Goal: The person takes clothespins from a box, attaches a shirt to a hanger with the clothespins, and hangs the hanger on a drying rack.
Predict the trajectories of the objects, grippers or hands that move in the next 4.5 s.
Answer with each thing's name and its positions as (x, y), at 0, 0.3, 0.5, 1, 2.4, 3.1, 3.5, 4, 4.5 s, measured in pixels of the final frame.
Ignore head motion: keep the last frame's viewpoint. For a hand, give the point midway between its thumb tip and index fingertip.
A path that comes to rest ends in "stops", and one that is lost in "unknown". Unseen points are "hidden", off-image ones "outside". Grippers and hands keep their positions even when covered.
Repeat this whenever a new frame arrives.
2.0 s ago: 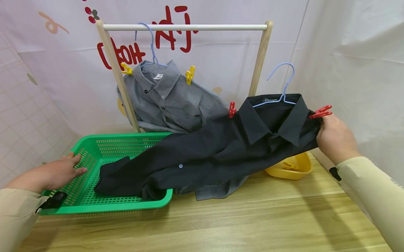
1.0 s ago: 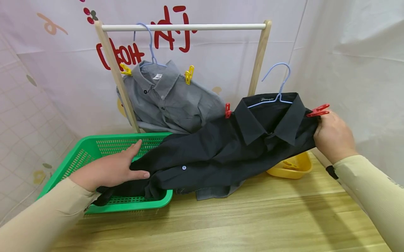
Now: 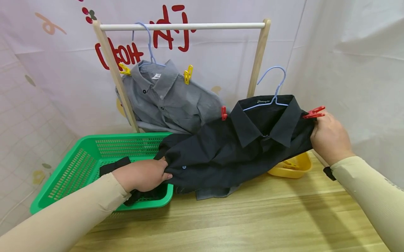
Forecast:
black shirt on blue hanger with red clothespins: (239, 149) (238, 149) (239, 149) (243, 147) (242, 155) (242, 156) (243, 154) (247, 151) (249, 153)
left hand: (168, 176) (163, 176) (164, 171) (174, 149) (172, 167) (171, 169) (175, 157) (199, 142) (189, 149)
right hand: (318, 119) (318, 119) (320, 119) (326, 119) (322, 118) (323, 119) (326, 119) (333, 118) (333, 120)

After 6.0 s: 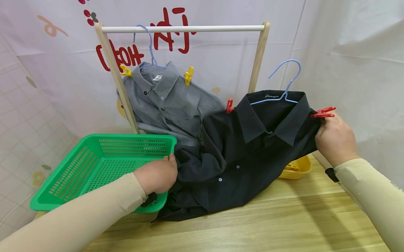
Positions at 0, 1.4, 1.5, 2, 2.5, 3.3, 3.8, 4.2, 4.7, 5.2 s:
black shirt on blue hanger with red clothespins: (248, 155) (252, 155) (254, 155) (262, 155) (267, 155) (276, 150) (277, 149) (279, 142) (269, 139) (257, 135)
left hand: (171, 170) (200, 158) (196, 155) (167, 133) (145, 123) (127, 109) (128, 107) (127, 112) stops
right hand: (327, 122) (338, 121) (342, 121) (357, 116) (369, 118) (388, 106) (386, 107) (397, 97) (367, 92) (341, 86)

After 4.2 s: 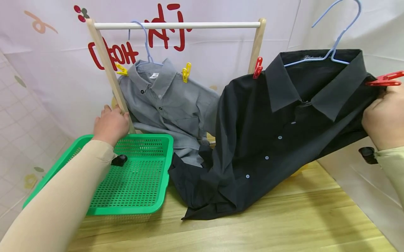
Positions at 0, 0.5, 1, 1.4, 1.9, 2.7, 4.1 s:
black shirt on blue hanger with red clothespins: (276, 138) (267, 135) (255, 131) (247, 130) (241, 125) (239, 122) (226, 132)
right hand: (388, 91) (361, 87) (336, 82) (318, 78) (302, 68) (301, 59) (266, 82)

